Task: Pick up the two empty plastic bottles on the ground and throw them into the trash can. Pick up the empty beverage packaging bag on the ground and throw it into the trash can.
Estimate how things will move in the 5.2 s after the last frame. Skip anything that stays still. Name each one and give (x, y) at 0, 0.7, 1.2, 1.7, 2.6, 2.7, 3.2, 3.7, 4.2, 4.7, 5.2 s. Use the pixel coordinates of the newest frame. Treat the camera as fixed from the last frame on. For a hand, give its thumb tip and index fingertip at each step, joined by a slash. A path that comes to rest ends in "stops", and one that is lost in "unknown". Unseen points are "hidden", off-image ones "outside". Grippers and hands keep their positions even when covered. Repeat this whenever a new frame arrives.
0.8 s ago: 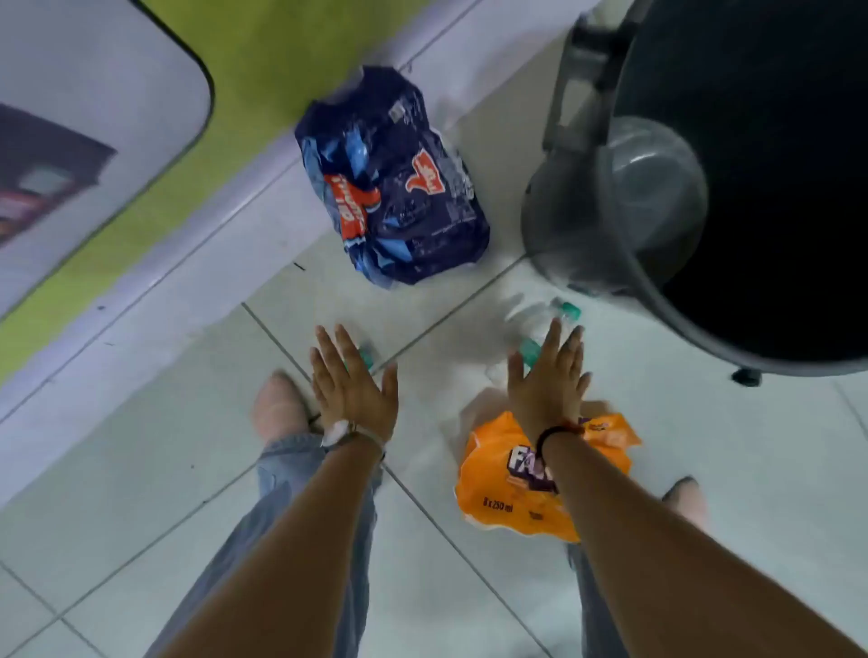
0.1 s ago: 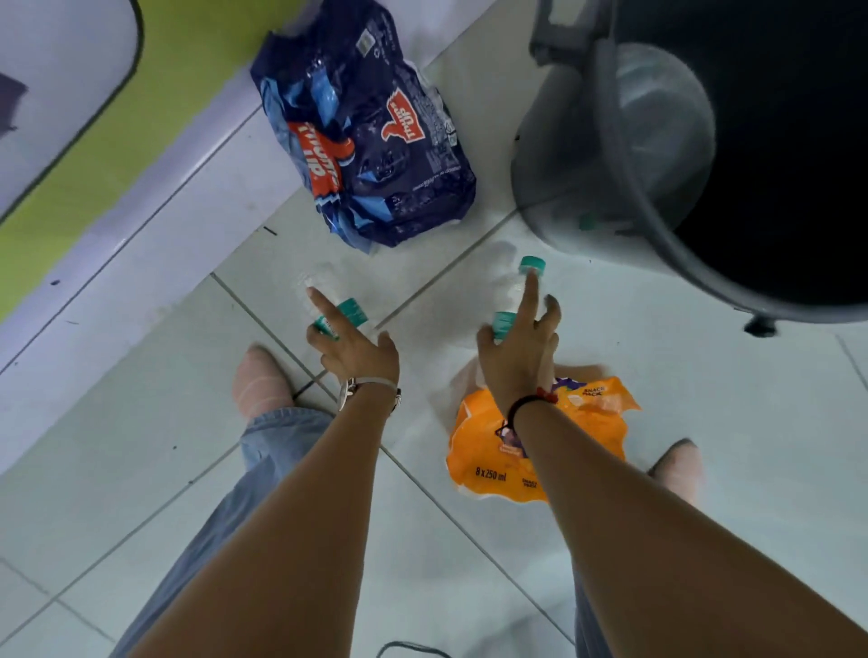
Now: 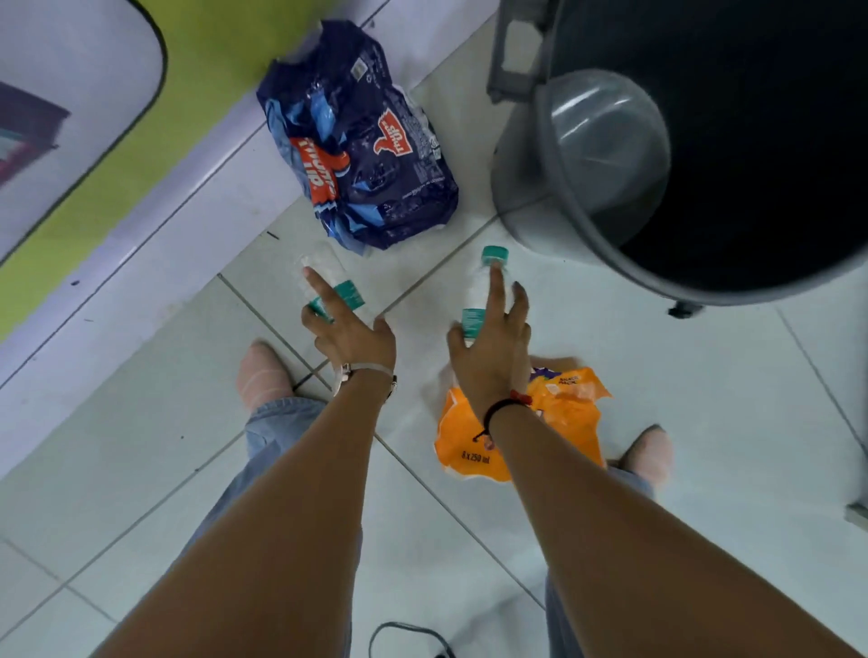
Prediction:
clear plastic bottle with teal label: (335, 297) outside (603, 51) (566, 111) (566, 111) (566, 111) (566, 111) (566, 111) (566, 111) (566, 111) hidden
clear plastic bottle with teal label: (479, 312) (711, 151) (605, 191) stops
orange Fanta packaging bag: (519, 425) (519, 425) (519, 425) (519, 425) (514, 407) (507, 404) (391, 266) (376, 153) (388, 159) (330, 132) hidden
blue Thums Up packaging bag: (359, 140) (359, 140) (359, 140) (359, 140) (359, 140) (359, 140) (359, 140) (359, 140) (354, 58) (287, 250) hidden
left hand: (378, 316)/(308, 269) outside (712, 99)/outside (546, 144)/(501, 41) (481, 473)/(510, 417) (476, 445)/(504, 406) (324, 277)/(353, 260) (303, 186)/(348, 128) (331, 173)/(367, 144) (215, 170)/(281, 93) unknown
right hand: (459, 322)/(499, 265) (797, 85)/outside (778, 146)/outside outside (540, 462)/(537, 423) (533, 464)/(526, 424) (382, 348)/(382, 316) (357, 240)/(381, 173) (389, 218)/(391, 178) (358, 244)/(340, 158) unknown

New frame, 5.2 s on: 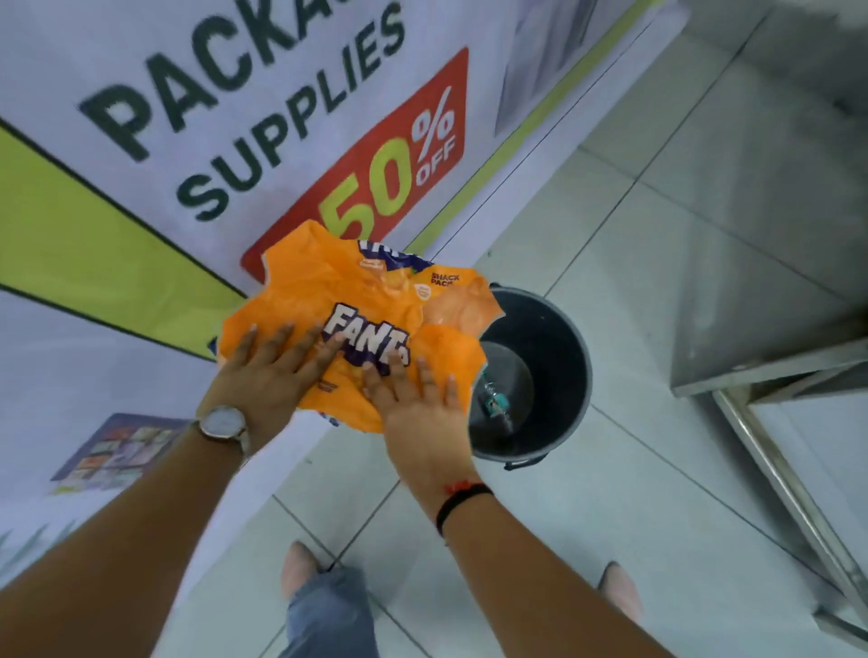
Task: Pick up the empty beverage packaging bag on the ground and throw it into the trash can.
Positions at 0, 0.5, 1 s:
orange Fanta packaging bag: (361, 330) (510, 358) (492, 375)
blue Thums Up packaging bag: (330, 418) (495, 421) (437, 346)
left hand: (296, 385)/(331, 347) (477, 409)/(496, 358) (490, 428)/(483, 372)
right hand: (384, 405)/(366, 352) (529, 415)/(517, 375) (508, 432)/(505, 384)

